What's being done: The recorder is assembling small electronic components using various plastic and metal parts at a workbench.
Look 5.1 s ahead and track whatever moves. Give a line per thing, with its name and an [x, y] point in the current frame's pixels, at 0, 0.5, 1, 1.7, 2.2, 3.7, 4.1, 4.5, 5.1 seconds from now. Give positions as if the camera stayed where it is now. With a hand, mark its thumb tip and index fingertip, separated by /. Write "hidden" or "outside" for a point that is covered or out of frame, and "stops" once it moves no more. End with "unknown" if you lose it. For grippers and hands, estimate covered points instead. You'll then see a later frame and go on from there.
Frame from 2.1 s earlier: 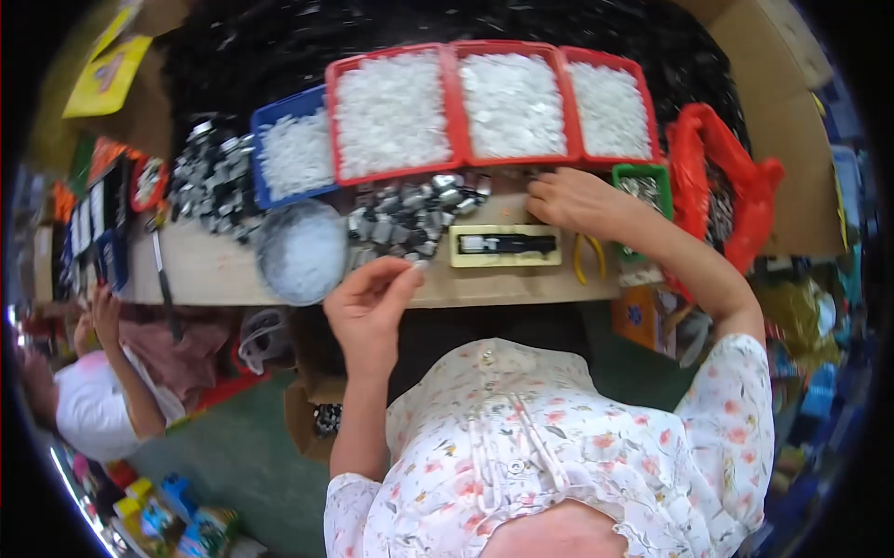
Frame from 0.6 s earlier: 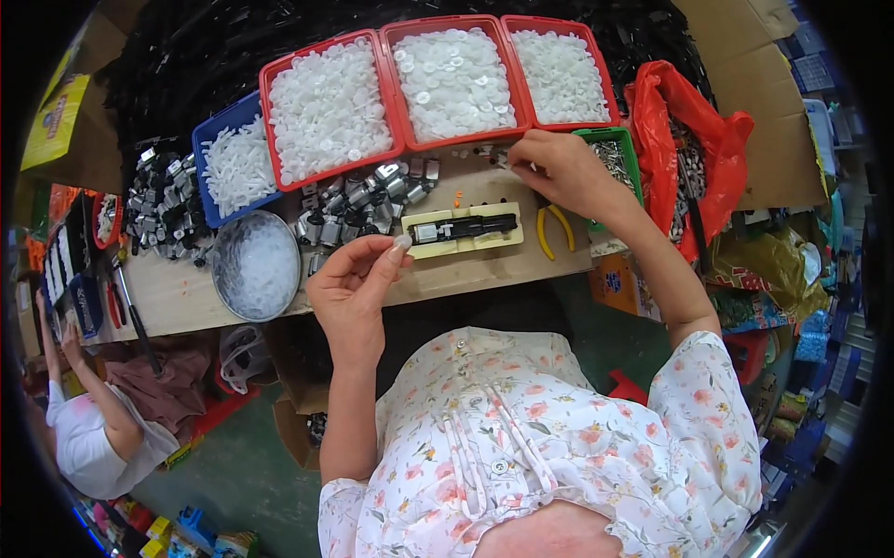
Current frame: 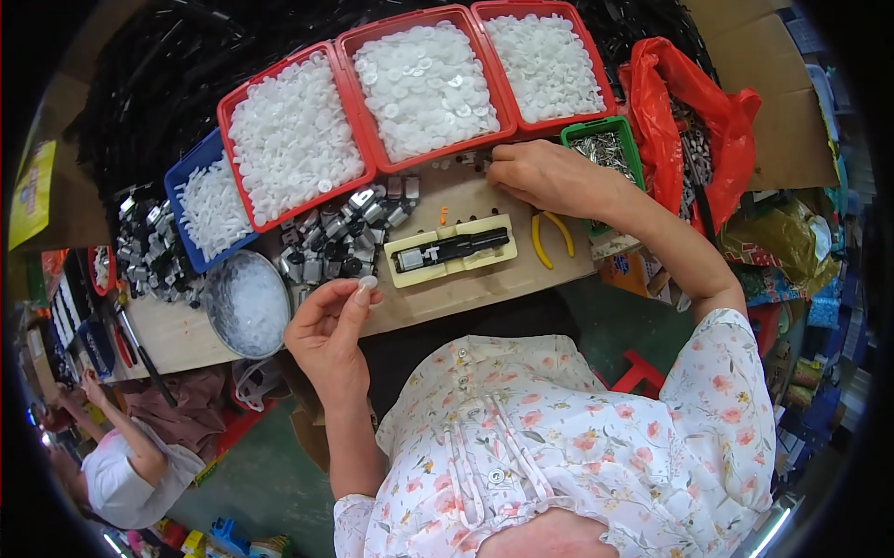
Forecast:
white plastic gear: [366, 277] [353, 280] [339, 278] [333, 279] [328, 307] [380, 335] [435, 294] [412, 271] [449, 256]
right hand: [508, 194]/[505, 184] [538, 192]/[524, 175] [544, 202]/[512, 179] [521, 211]/[525, 193] [554, 193]/[531, 153] [611, 165]/[614, 153] [626, 159]/[630, 155] [573, 194]/[574, 185] [473, 267]/[469, 256]

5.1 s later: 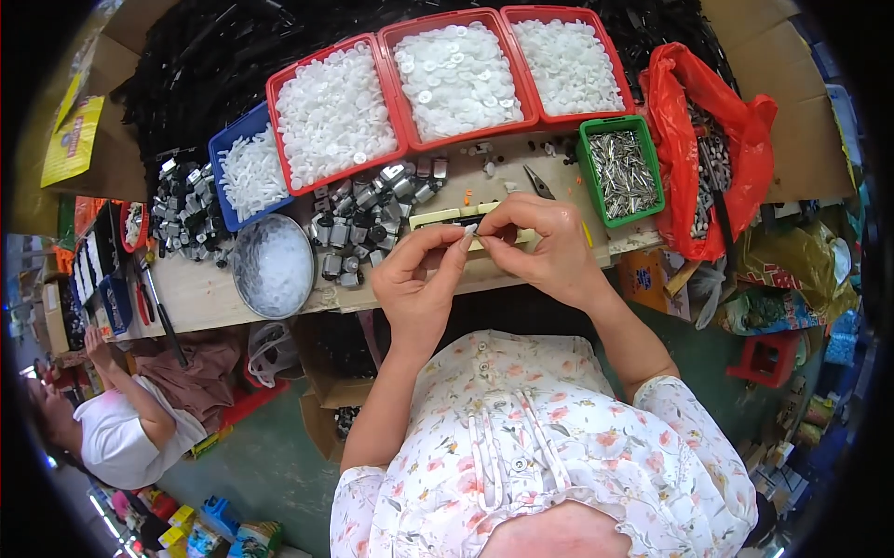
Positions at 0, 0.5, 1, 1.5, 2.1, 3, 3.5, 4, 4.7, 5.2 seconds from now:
small metal pin: hidden hidden hidden hidden hidden hidden hidden hidden [619, 140] [548, 155]
left hand: [463, 245]/[457, 229] [460, 252]/[461, 239] [477, 262]/[466, 226] [445, 257]/[436, 234] [442, 261]/[435, 241] [452, 261]/[460, 231] [477, 242]/[489, 222] [575, 95]/[566, 91] [579, 93]/[577, 91] [532, 165]/[530, 155]
right hand: [490, 243]/[488, 232] [477, 240]/[476, 224] [485, 254]/[483, 243] [482, 229]/[481, 219] [477, 233]/[476, 225] [479, 230]/[479, 226] [628, 169]/[630, 161] [618, 167]/[620, 160] [623, 155]/[619, 140] [557, 172]/[550, 151]

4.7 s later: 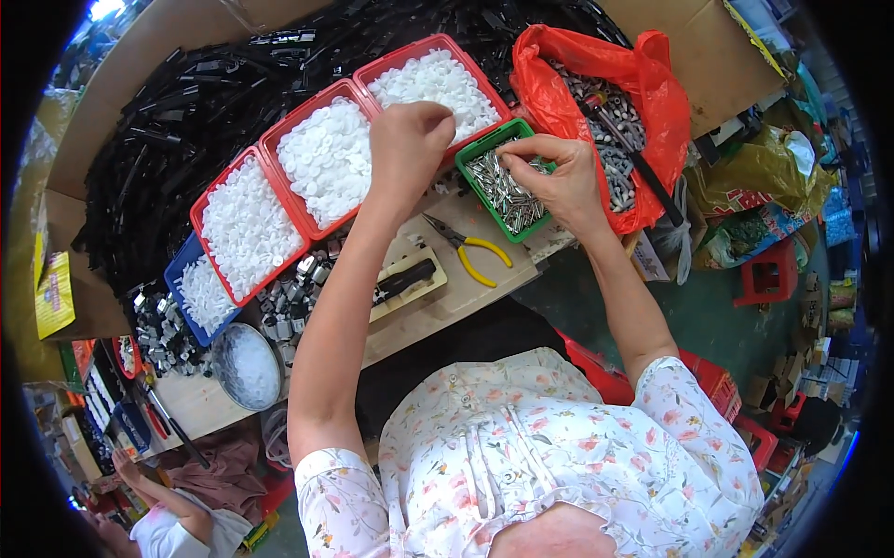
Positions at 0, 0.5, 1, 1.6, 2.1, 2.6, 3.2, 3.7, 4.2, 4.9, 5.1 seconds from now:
white plastic gear: hidden [415, 211] [397, 231] [400, 265] hidden hidden hidden hidden hidden hidden hidden
small metal pin: [500, 153] [422, 204] hidden hidden hidden hidden hidden hidden hidden hidden hidden
left hand: [449, 123]/[448, 122] [412, 219]/[409, 209] [393, 245]/[388, 232] [415, 280]/[396, 258] [405, 299]/[391, 276] [400, 307]/[379, 279] [405, 309]/[397, 290] [397, 311]/[388, 293] [407, 306]/[396, 291] [206, 263]/[208, 247] [210, 255]/[211, 244]
right hand: [508, 166]/[500, 153] [438, 215]/[420, 202] [419, 239]/[407, 223] [415, 267]/[409, 257] [412, 288]/[401, 279] [409, 284]/[405, 278] [407, 279]/[401, 271] [412, 291]/[393, 279] [606, 124]/[601, 105] [616, 121]/[605, 98] [619, 127]/[608, 106]

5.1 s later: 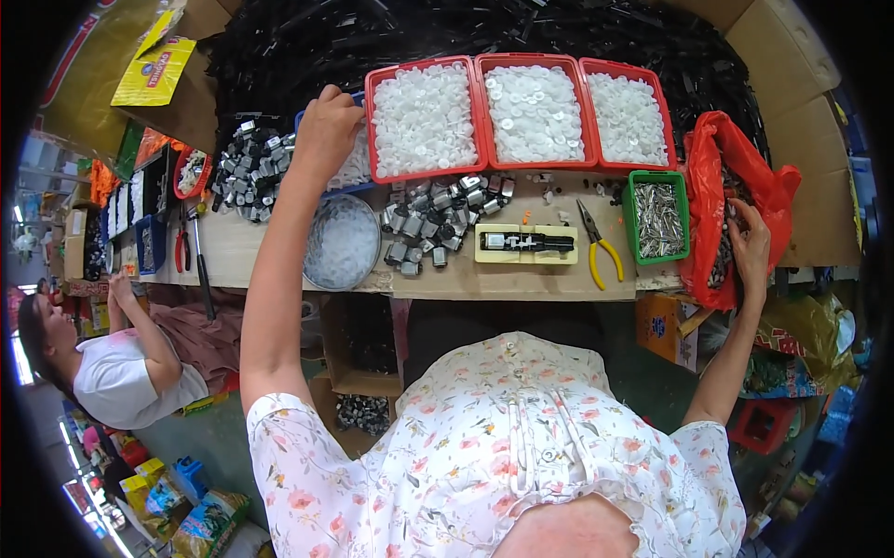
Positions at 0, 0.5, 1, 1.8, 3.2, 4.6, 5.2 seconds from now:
white plastic shaft: hidden [325, 179] [323, 205] [415, 214] [499, 229] hidden hidden
gray plastic sleeve: hidden [728, 195] [700, 179] [522, 215] [525, 225] [553, 243] [554, 244]
left hand: [351, 125]/[358, 116] [323, 183]/[320, 177] [321, 215]/[317, 208] [393, 226]/[386, 211] [496, 238]/[492, 221] [531, 248]/[535, 234] [530, 253]/[537, 239]
right hand: [735, 221]/[735, 201] [730, 194]/[729, 184] [700, 180]/[701, 166] [528, 220]/[531, 198] [537, 227]/[539, 206] [567, 260]/[567, 238] [577, 247]/[576, 236]

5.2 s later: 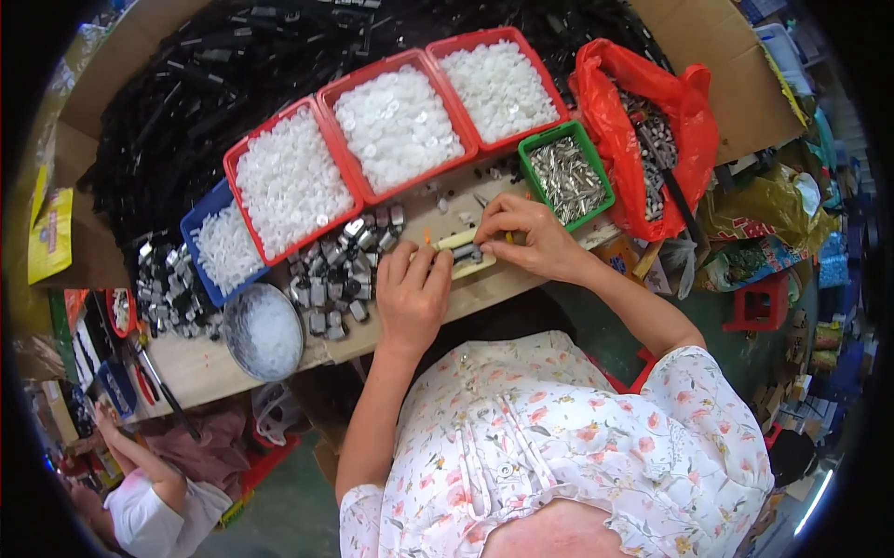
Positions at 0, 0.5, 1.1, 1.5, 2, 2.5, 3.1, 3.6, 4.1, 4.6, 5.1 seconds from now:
long black plastic cover: hidden hidden [438, 107] [424, 231] [435, 259] [435, 258] [441, 252] stops
small black-handled mallet: [669, 179] [669, 179] [669, 179] [669, 179] [669, 179] [669, 179] [669, 179] [655, 156] [574, 230] [528, 276] [528, 260]
left hand: [445, 269]/[446, 253] [437, 268]/[428, 243] [371, 230]/[364, 207] [370, 253]/[382, 247] [376, 267]/[380, 257] [369, 284]/[356, 273] [435, 281]/[434, 253] [431, 281]/[430, 255] [439, 271]/[434, 252] [442, 271]/[436, 250] [461, 292]/[453, 260]
right hand: [492, 243]/[486, 233] [498, 12]/[494, 4] [502, 66]/[483, 60] [467, 230]/[462, 185] [466, 266]/[452, 235] [460, 266]/[446, 239] [498, 234]/[489, 204] [656, 157]/[661, 147] [576, 228]/[569, 205] [523, 272]/[513, 245] [517, 263]/[502, 234]

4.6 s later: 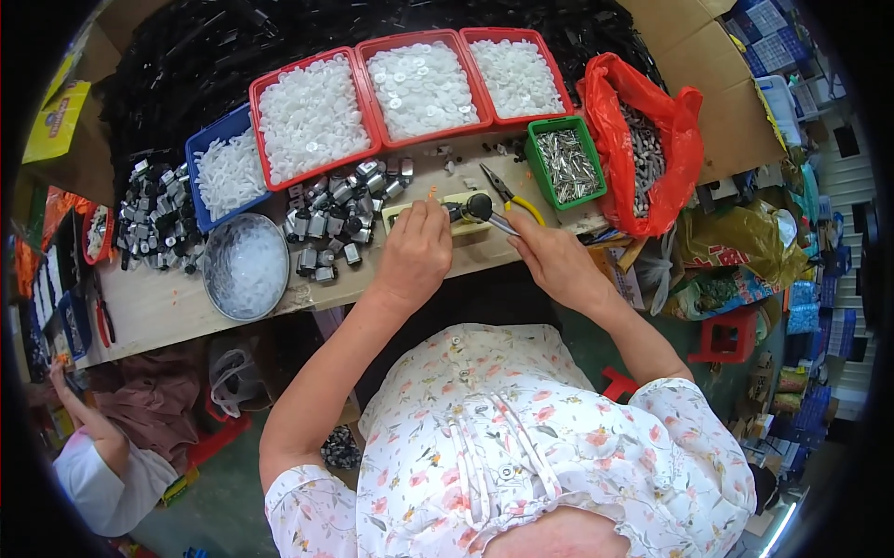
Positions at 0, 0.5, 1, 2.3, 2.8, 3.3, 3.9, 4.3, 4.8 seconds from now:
black housing with motor: [454, 216] [454, 216] [454, 216] [454, 216] [454, 216] [421, 174] [393, 209] [367, 220] [360, 219]
long black plastic cover: [453, 211] [453, 211] [453, 211] [453, 211] [453, 211] [418, 172] [390, 208] [364, 217] [359, 215]
small black-handled mallet: [524, 237] [532, 208] [482, 215] [495, 217] [555, 190] [654, 171] [658, 178] stops
yellow-handled pliers: [511, 199] [511, 199] [511, 199] [511, 199] [511, 199] [511, 199] [511, 199] [505, 198] [511, 218]
left hand: [439, 229]/[436, 207] [454, 254]/[451, 219] [456, 258]/[452, 228] [446, 246]/[440, 228] [432, 238]/[432, 213] [429, 195]/[430, 166] [440, 170]/[415, 208] [303, 152]/[333, 182] [287, 180]/[329, 182]
right hand: [518, 236]/[511, 209] [519, 215]/[508, 187] [485, 217]/[468, 191] [508, 205]/[501, 179] [544, 188]/[541, 167] [642, 148]/[648, 137] [535, 209]/[531, 197] [506, 230]/[514, 209] [525, 250]/[524, 224]

